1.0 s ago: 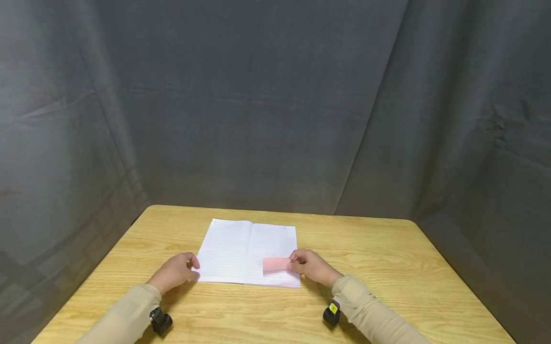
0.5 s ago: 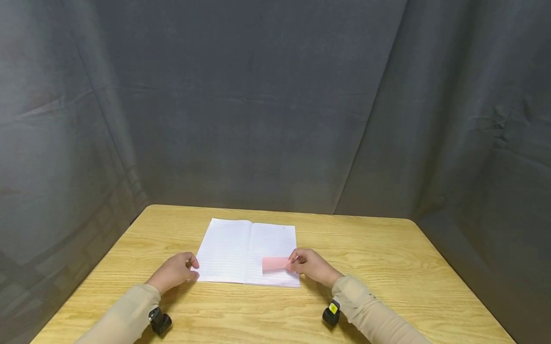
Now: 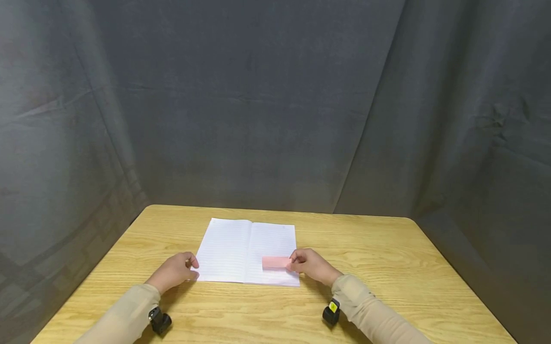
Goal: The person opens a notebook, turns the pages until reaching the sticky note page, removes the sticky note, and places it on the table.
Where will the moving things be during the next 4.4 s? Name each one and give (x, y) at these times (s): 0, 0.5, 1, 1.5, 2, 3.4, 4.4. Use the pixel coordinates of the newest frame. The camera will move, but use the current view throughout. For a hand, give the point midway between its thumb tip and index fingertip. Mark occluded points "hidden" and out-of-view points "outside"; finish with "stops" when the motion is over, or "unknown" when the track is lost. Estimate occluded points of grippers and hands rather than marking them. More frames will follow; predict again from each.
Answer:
pink sticky note: (276, 262) (276, 262) (277, 261) (277, 261) (277, 262) (277, 263) (308, 230)
right hand: (293, 270) (293, 271) (293, 271) (293, 272) (292, 272) (293, 272) (322, 241)

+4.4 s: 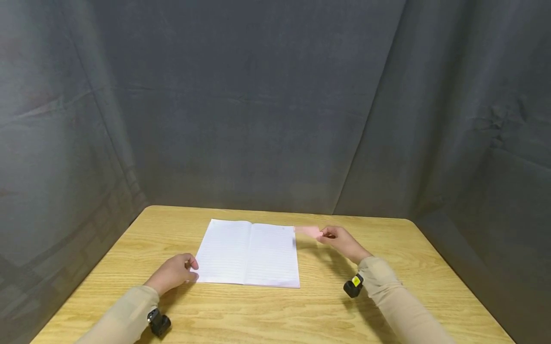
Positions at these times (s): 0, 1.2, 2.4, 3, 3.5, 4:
pink sticky note: (308, 231) (311, 244) (311, 247) (311, 248) (312, 248) hidden
right hand: (322, 242) (327, 252) (327, 256) stops

